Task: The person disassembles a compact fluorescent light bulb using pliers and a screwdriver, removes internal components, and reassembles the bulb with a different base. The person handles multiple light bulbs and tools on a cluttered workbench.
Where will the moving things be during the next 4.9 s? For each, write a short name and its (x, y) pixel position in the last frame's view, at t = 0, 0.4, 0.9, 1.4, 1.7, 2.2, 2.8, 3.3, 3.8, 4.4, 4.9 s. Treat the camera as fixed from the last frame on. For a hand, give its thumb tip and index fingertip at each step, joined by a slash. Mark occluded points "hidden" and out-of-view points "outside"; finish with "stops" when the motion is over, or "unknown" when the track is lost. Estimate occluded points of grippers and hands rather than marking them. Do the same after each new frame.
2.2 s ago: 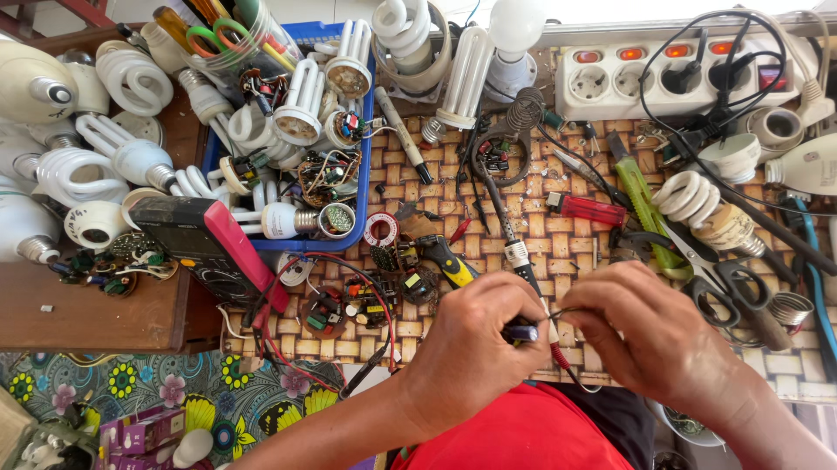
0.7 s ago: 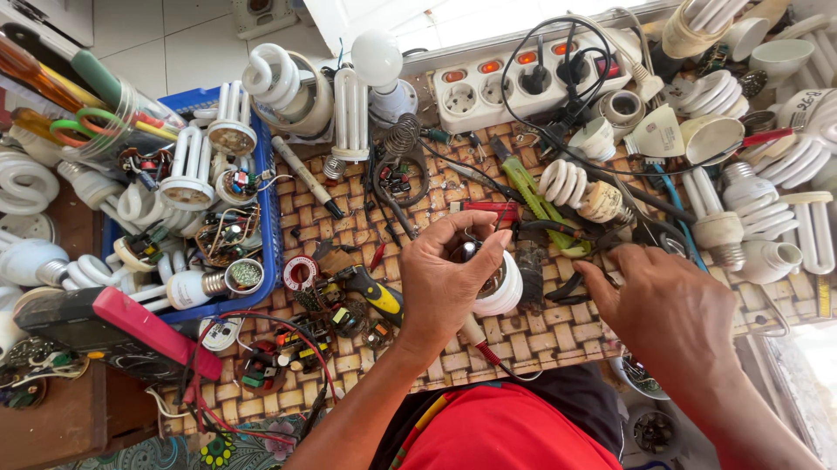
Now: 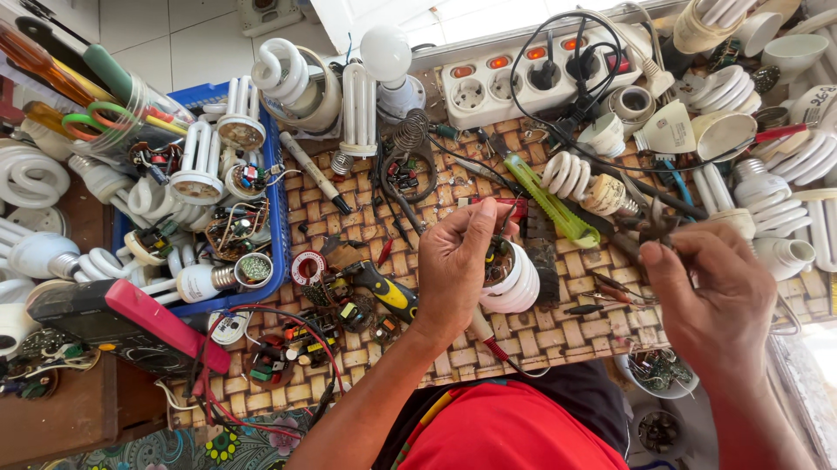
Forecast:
white spiral CFL bulb with exposed circuit board: (507, 274) (508, 274) (506, 273) (507, 272) (511, 271) (522, 268) (529, 267) (527, 262) (520, 277) (539, 272) (510, 257)
needle-nose pliers: (658, 235) (625, 216) (567, 216) (564, 217) (564, 216) (574, 211) (583, 215) (618, 231) (588, 271) (589, 258) (596, 250)
left hand: (490, 204)/(513, 211) (515, 211)/(517, 207) (514, 207)/(517, 200) (516, 208)/(519, 202) (519, 207)/(513, 204) (524, 203)/(524, 209) (550, 269)/(526, 190) (550, 262)/(509, 225) (534, 251)/(512, 212) (565, 254)/(529, 208) (530, 250)/(487, 197)
right hand: (650, 248)/(659, 264) (635, 234)/(621, 229) (569, 229)/(583, 232) (564, 229)/(593, 237) (562, 223)/(606, 247) (570, 212)/(603, 234) (576, 219)/(605, 238) (611, 240)/(634, 244) (583, 268)/(589, 257) (602, 286)/(596, 260) (601, 260)/(599, 243)

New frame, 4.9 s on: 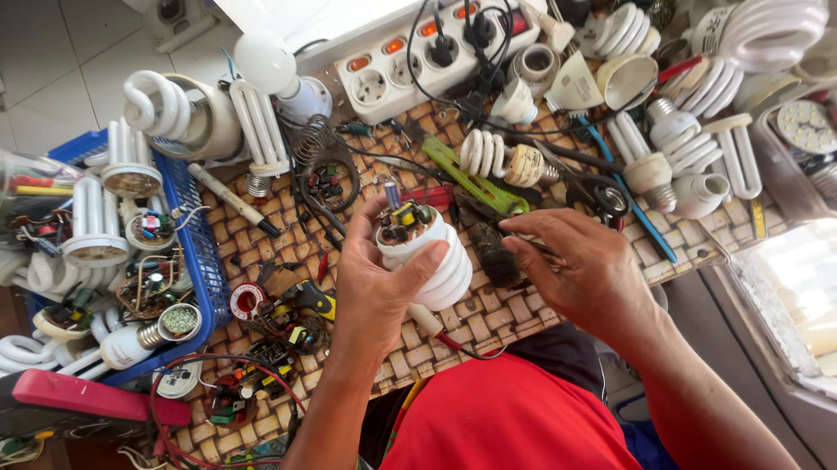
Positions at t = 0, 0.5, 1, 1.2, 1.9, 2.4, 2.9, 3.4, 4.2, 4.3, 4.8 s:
white spiral CFL bulb with exposed circuit board: (426, 256) (419, 235) (373, 254) (390, 266) (357, 290) (364, 299) (362, 301) (391, 293) (398, 290) (385, 288) (396, 272)
needle-nose pliers: (510, 231) (512, 255) (512, 255) (512, 255) (512, 255) (512, 255) (512, 255) hidden hidden hidden (521, 236)
cream cone-shaped plastic bulb base: (573, 86) (569, 85) (621, 82) (594, 123) (597, 114) (600, 119) (596, 116) (590, 113) stops
left hand: (439, 247)/(395, 196) (457, 251)/(420, 189) (424, 280)/(374, 201) (422, 294)/(388, 208) (420, 310)/(340, 245) (424, 312)/(344, 259) (425, 311)/(338, 260) (427, 302)/(359, 258) (450, 303)/(388, 245) (442, 291)/(383, 238) (434, 298)/(396, 229)
right hand: (512, 243)/(508, 226) (574, 105)/(569, 54) (589, 101)/(627, 57) (555, 153)/(562, 111) (575, 138)/(588, 97) (575, 142)/(583, 101) unknown

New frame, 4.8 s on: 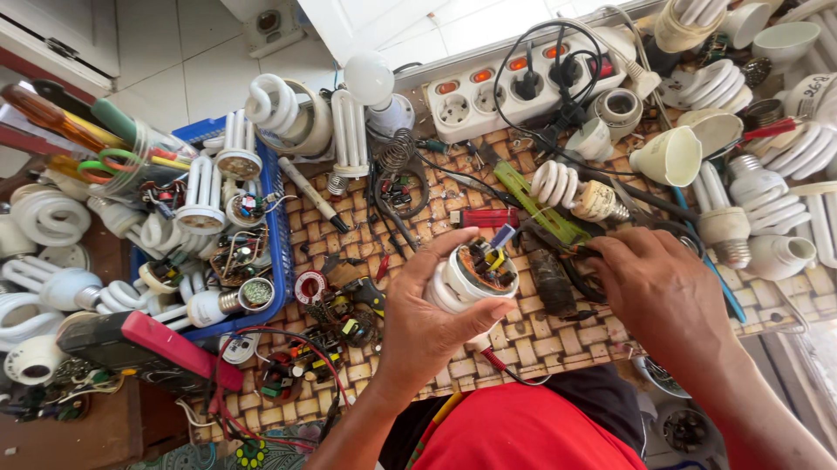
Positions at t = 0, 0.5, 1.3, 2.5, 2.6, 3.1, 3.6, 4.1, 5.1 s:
white spiral CFL bulb with exposed circuit board: (473, 277) (472, 315) (465, 321) (465, 323) (451, 317) (423, 292) (417, 304) stops
needle-nose pliers: (588, 265) (643, 246) (551, 276) (556, 271) (574, 284) (538, 308) (525, 308) stops
left hand: (509, 306)/(477, 238) (442, 288)/(469, 249) (458, 352)/(460, 273) (511, 343)/(484, 275) (500, 328)/(472, 269) (464, 299)/(434, 259) (452, 307)/(426, 266) (443, 312)/(417, 271) (450, 315)/(425, 272)
right hand: (592, 262)/(595, 245) (658, 264)/(644, 238) (537, 325)/(559, 295) (541, 313)/(557, 303) (554, 302)/(560, 302) (537, 329)/(568, 318) (526, 330)/(555, 319) (527, 330)/(548, 313) (520, 323)/(566, 319)

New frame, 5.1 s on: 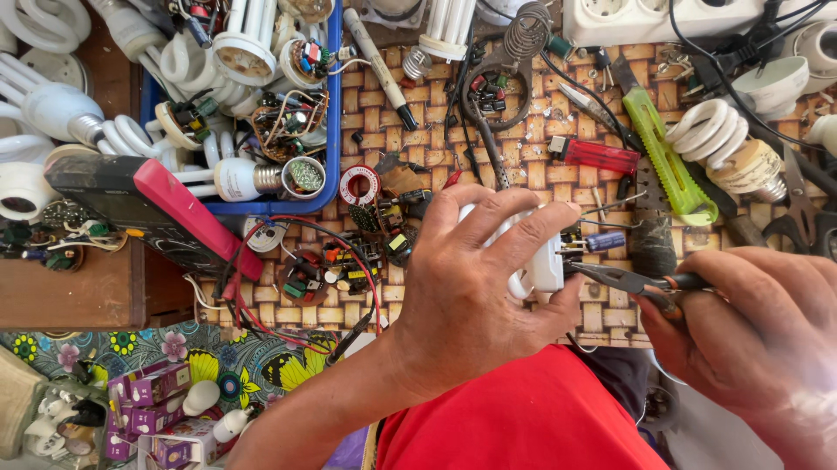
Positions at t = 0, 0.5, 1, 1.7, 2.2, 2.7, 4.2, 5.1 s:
white spiral CFL bulb with exposed circuit board: (534, 255) (536, 261) (541, 257) (560, 273) (568, 282) (562, 274) (577, 273) (579, 279)
needle-nose pliers: (638, 283) (640, 290) (643, 288) (651, 309) (654, 318) (646, 321) (638, 313) (642, 291)
left hand: (579, 273)/(574, 210) (588, 272)/(588, 221) (587, 272)/(586, 217) (601, 292)/(610, 222) (616, 308)/(617, 234) (617, 301)/(609, 246) (613, 288)/(624, 233) (628, 296)/(635, 234)
right hand: (639, 299)/(699, 309) (637, 299)/(685, 326) (636, 300)/(688, 325) (651, 318)/(693, 336) (652, 327)/(686, 343) (645, 332)/(665, 326) (649, 334)/(690, 350) (650, 316)/(689, 322)

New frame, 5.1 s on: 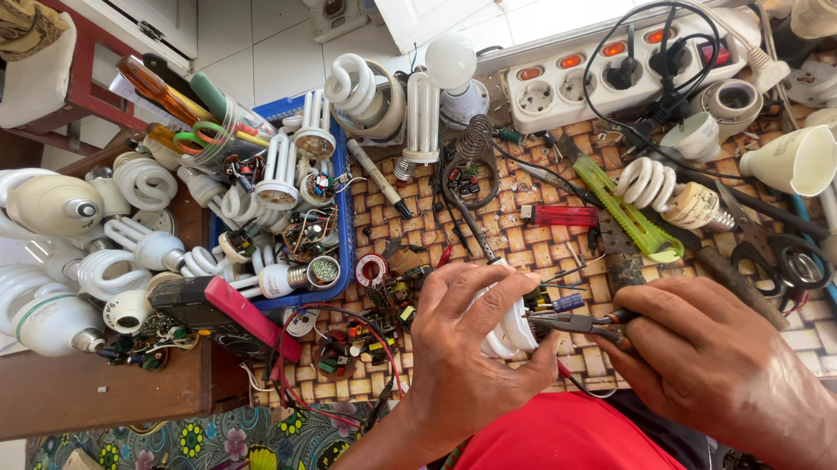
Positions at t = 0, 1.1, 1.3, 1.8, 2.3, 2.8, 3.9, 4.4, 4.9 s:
white spiral CFL bulb with exposed circuit board: (510, 320) (497, 316) (498, 316) (505, 316) (503, 320) (495, 308) stops
needle-nose pliers: (591, 324) (585, 321) (587, 321) (588, 322) (586, 324) (581, 327) (574, 313) stops
left hand: (555, 328)/(537, 279) (536, 321)/(513, 277) (538, 321)/(515, 277) (542, 324)/(524, 278) (545, 330)/(527, 281) (532, 315)/(511, 279) (530, 314)/(509, 270) (528, 313)/(512, 276) (526, 310)/(506, 276)
right hand: (600, 344)/(638, 346) (588, 343)/(621, 340) (588, 343)/(622, 338) (596, 344)/(631, 349) (588, 349)/(631, 351) (583, 355)/(624, 358) (580, 329)/(623, 333) (577, 339)/(594, 329) (579, 340)/(606, 343)

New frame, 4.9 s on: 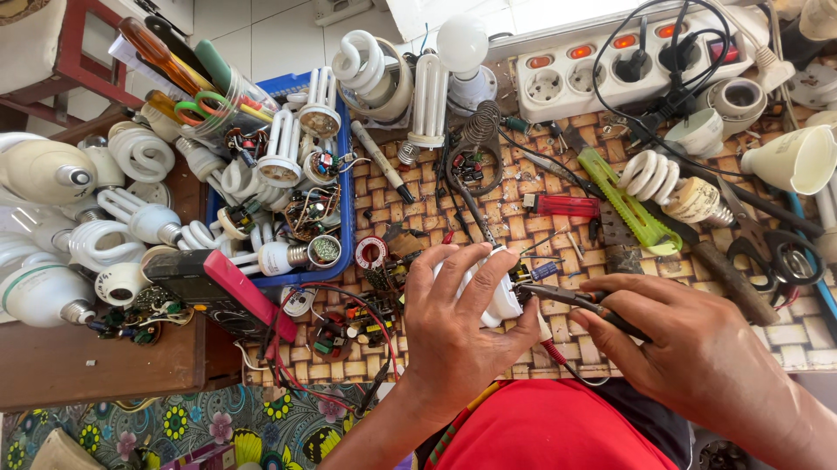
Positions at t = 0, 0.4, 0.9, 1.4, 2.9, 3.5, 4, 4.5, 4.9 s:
white spiral CFL bulb with exposed circuit board: (494, 290) (494, 291) (493, 293) (494, 295) (507, 306) (509, 303) (500, 300) (504, 304) (501, 306)
needle-nose pliers: (579, 302) (578, 305) (577, 305) (569, 308) (581, 308) (583, 324) (597, 313) (583, 317) (581, 316)
left hand: (531, 294)/(513, 259) (528, 296)/(512, 260) (532, 300)/(513, 260) (528, 298)/(509, 259) (537, 320)/(530, 270) (543, 315)/(537, 279) (537, 314)/(525, 266) stops
right hand: (580, 326)/(606, 330) (581, 327)/(603, 317) (579, 327)/(602, 320) (571, 330)/(613, 337) (594, 327)/(635, 325) (590, 333)/(644, 377) (607, 343)/(630, 333) (592, 338)/(623, 326) (593, 337)/(629, 329)

